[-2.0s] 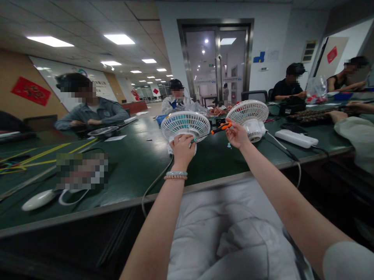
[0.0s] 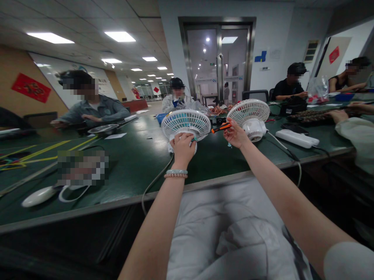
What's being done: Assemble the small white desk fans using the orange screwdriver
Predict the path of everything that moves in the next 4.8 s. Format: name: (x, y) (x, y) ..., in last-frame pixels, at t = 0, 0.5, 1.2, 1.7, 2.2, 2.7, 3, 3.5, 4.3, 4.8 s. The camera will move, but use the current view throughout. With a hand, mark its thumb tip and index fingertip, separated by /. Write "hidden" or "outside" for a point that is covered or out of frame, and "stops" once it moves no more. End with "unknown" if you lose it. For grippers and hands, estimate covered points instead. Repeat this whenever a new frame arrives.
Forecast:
orange and black screwdriver: (221, 128) (221, 127) (222, 127) (221, 127) (221, 127) (217, 120) (220, 127) (222, 129) stops
right hand: (231, 122)/(229, 120) (232, 123)/(229, 121) (232, 122)/(229, 121) (232, 124)/(229, 121) (230, 122)/(227, 120) (223, 114)/(223, 116) (229, 122)/(229, 122) (228, 126)/(225, 125) stops

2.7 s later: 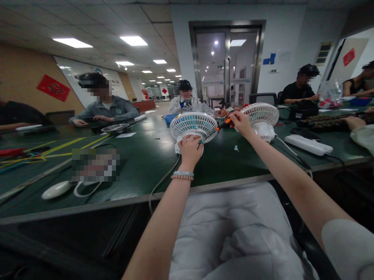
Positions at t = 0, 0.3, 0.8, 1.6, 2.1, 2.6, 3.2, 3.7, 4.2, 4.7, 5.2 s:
orange and black screwdriver: (225, 123) (228, 130) (229, 132) stops
right hand: (231, 117)/(232, 119) (237, 125)/(237, 125) (235, 129)/(233, 128) (237, 129)/(237, 130) (238, 130)/(235, 128) (239, 129)/(237, 129) (239, 128)/(234, 127) (239, 133)/(234, 128) (238, 131)/(239, 132) (238, 130)/(231, 131) (238, 133)/(232, 130)

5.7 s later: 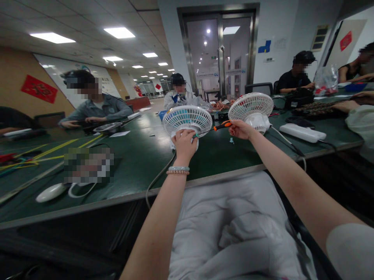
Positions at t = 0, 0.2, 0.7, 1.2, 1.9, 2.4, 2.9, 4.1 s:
orange and black screwdriver: (224, 125) (223, 125) (223, 124) (223, 124) (226, 125) (222, 142) (221, 145) (229, 143)
left hand: (196, 138)/(197, 135) (196, 138)/(197, 135) (197, 138)/(197, 134) (196, 138)/(199, 134) (197, 138)/(200, 134) (196, 138)/(200, 136) (196, 139)/(199, 134) (181, 136)/(170, 137)
right hand: (230, 122)/(228, 124) (229, 121)/(228, 124) (231, 121)/(224, 121) (231, 119)/(224, 120) (231, 119)/(227, 121) (221, 145)/(220, 141) (217, 149)/(221, 144) (189, 135)/(194, 133)

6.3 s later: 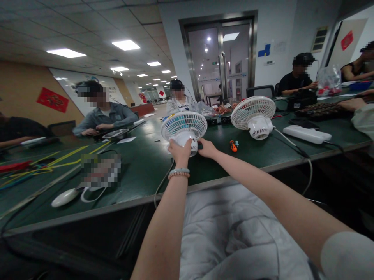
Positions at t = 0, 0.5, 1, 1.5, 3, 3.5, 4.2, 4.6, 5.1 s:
white desk fan: (255, 117) (255, 117) (251, 114) (250, 115) (234, 120) stops
small teal screw knob: (237, 143) (237, 143) (237, 143) (237, 143) hidden (229, 135) (230, 135) hidden hidden
left hand: (190, 140)/(172, 140) (188, 141)/(172, 136) (237, 146)/(237, 132) (230, 145)/(227, 139) (230, 140)/(231, 137) (230, 137)/(231, 134) (231, 137)/(232, 132) stops
right hand: (199, 151)/(195, 142) (209, 139)/(207, 134) (249, 129)/(260, 118) (249, 134)/(259, 118) (239, 112)/(238, 116) (239, 122)/(237, 123) (242, 122)/(240, 125) stops

